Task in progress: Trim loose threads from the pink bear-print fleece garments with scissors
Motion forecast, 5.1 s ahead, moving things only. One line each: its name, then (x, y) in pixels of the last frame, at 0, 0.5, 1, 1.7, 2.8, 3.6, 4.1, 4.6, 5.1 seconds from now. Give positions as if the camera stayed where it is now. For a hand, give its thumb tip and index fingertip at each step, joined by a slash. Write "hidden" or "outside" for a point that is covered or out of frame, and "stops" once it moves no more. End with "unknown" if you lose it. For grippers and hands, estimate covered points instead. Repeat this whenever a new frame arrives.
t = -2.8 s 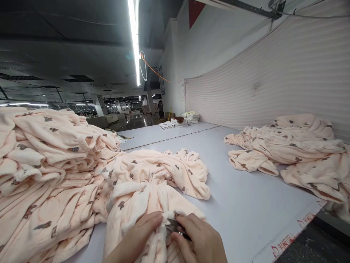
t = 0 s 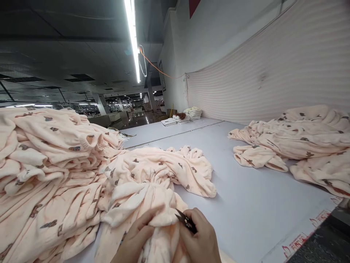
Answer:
black thread snips: (186, 221) (182, 229) (183, 225) (174, 230) (210, 236) (198, 254) (197, 237) (189, 243) (187, 241)
pink bear-print fleece garment: (150, 223) (145, 225) (147, 224) (144, 229) (148, 241) (136, 241) (140, 234) (140, 234) (138, 236)
left hand: (157, 222)/(159, 203) (153, 216)/(159, 228) unknown
right hand: (184, 225)/(180, 225) (178, 229)/(174, 220) (176, 222)/(172, 221) (172, 229)/(168, 219) (205, 236)/(205, 240) (193, 255)/(188, 244) (194, 237)/(189, 239) (188, 247)/(183, 236) (190, 245)/(183, 235)

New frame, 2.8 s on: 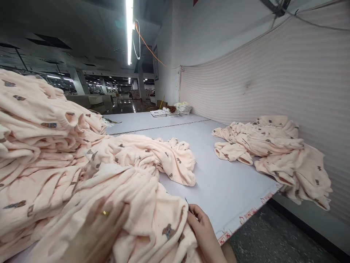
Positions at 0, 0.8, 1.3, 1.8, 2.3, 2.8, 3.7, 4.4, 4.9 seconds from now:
black thread snips: (190, 209) (179, 221) (179, 210) (172, 214) (171, 212) (173, 217) (198, 203) (181, 246) (184, 236)
pink bear-print fleece garment: (134, 216) (125, 213) (128, 209) (129, 208) (126, 210) (127, 208) (134, 215) (134, 219) (129, 218)
left hand: (109, 225)/(129, 208) (155, 209)/(154, 206) (149, 220)/(156, 214) (153, 205)/(162, 204) (154, 206)/(163, 203) (153, 205)/(163, 204) (166, 220)/(169, 222) (164, 237)/(169, 244) (152, 230)/(159, 221)
right hand: (185, 209)/(185, 213) (175, 222)/(171, 215) (177, 210)/(172, 211) (171, 217)/(167, 209) (173, 215)/(168, 208) (171, 220)/(168, 210) (201, 206)/(193, 206) (174, 244)/(177, 249) (175, 230)/(171, 235)

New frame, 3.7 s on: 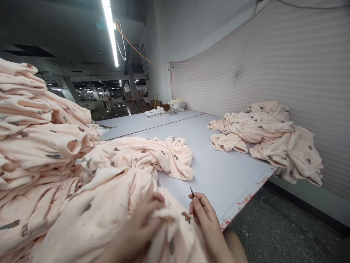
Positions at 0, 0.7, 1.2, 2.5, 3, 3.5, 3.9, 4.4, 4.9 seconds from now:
black thread snips: (193, 195) (180, 239) (182, 228) (191, 218) (186, 185) (180, 153) (174, 154) (158, 175) (165, 199)
pink bear-print fleece garment: (129, 216) (131, 219) (126, 219) (133, 217) (138, 192) (141, 178) (157, 171) (143, 187) (140, 192)
crumpled pink bear-print fleece garment: (147, 154) (147, 154) (147, 154) (147, 154) (147, 154) (155, 145) (163, 133) stops
left hand: (162, 216)/(165, 217) (161, 233)/(166, 238) (149, 227)/(156, 218) (139, 206)/(143, 210) unknown
right hand: (195, 198)/(189, 200) (173, 238)/(177, 242) (172, 224)/(170, 229) (186, 220)/(191, 222) (179, 182)/(175, 184) (177, 152)/(176, 150) (170, 153)/(167, 155) (154, 172)/(153, 173) (159, 203)/(156, 199)

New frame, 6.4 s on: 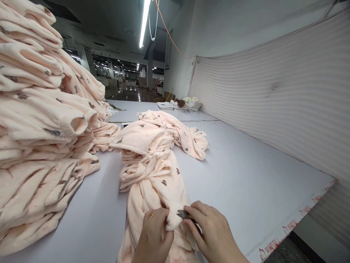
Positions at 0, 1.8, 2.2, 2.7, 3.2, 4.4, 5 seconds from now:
black thread snips: (186, 216) (188, 203) (195, 201) (177, 223) (175, 215) (180, 205) (179, 196)
pink bear-print fleece garment: (159, 201) (164, 195) (164, 205) (159, 206) (159, 203) (163, 195) (162, 193)
left hand: (165, 230)/(170, 227) (175, 205)/(180, 213) (177, 195)/(179, 201) (142, 219)/(143, 215) (151, 226)/(155, 225) (162, 192)/(165, 193) (158, 185)/(173, 189)
right hand: (191, 219)/(184, 214) (188, 203)/(181, 198) (190, 209)/(185, 204) (174, 226)/(170, 217) (177, 218)/(171, 211) (177, 205)/(173, 196) (179, 196)/(172, 193)

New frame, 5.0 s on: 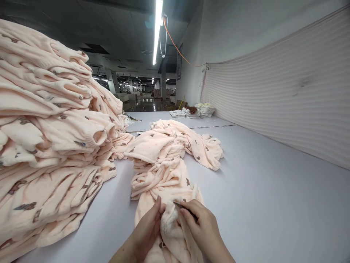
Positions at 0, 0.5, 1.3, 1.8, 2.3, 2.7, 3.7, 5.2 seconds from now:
black thread snips: (185, 210) (187, 215) (205, 234) outside outside (171, 245) (178, 233) (182, 229)
pink bear-print fleece garment: (167, 205) (167, 218) (167, 243) (156, 243) (158, 238) (154, 228) (154, 225) (161, 239)
left hand: (163, 196)/(179, 201) (159, 190)/(182, 207) (170, 187)/(186, 194) (127, 219)/(131, 219) (151, 262)/outside (152, 260)/outside (149, 231)/(157, 236) (166, 213)/(174, 215)
right hand: (185, 211)/(178, 206) (190, 219)/(183, 215) (200, 234)/(200, 244) outside outside/(196, 245) (164, 247)/(163, 247) (172, 236)/(168, 225) (181, 232)/(181, 222)

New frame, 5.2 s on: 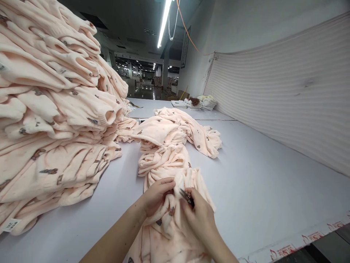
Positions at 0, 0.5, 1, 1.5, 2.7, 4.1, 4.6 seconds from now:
black thread snips: (187, 197) (197, 179) (193, 193) (181, 197) (171, 203) (195, 191) (198, 195)
pink bear-print fleece garment: (172, 201) (171, 198) (171, 190) (170, 185) (169, 184) (176, 195) (177, 206)
left hand: (177, 183)/(183, 185) (149, 219)/(149, 220) (161, 203)/(163, 204) (161, 199)/(163, 193) (155, 203)/(157, 205) (169, 187)/(171, 182) (172, 189)/(175, 181)
right hand: (187, 199)/(186, 192) (202, 183)/(199, 178) (186, 191)/(183, 190) (181, 200)/(177, 194) (170, 205)/(166, 196) (193, 189)/(187, 187) (193, 190)/(188, 188)

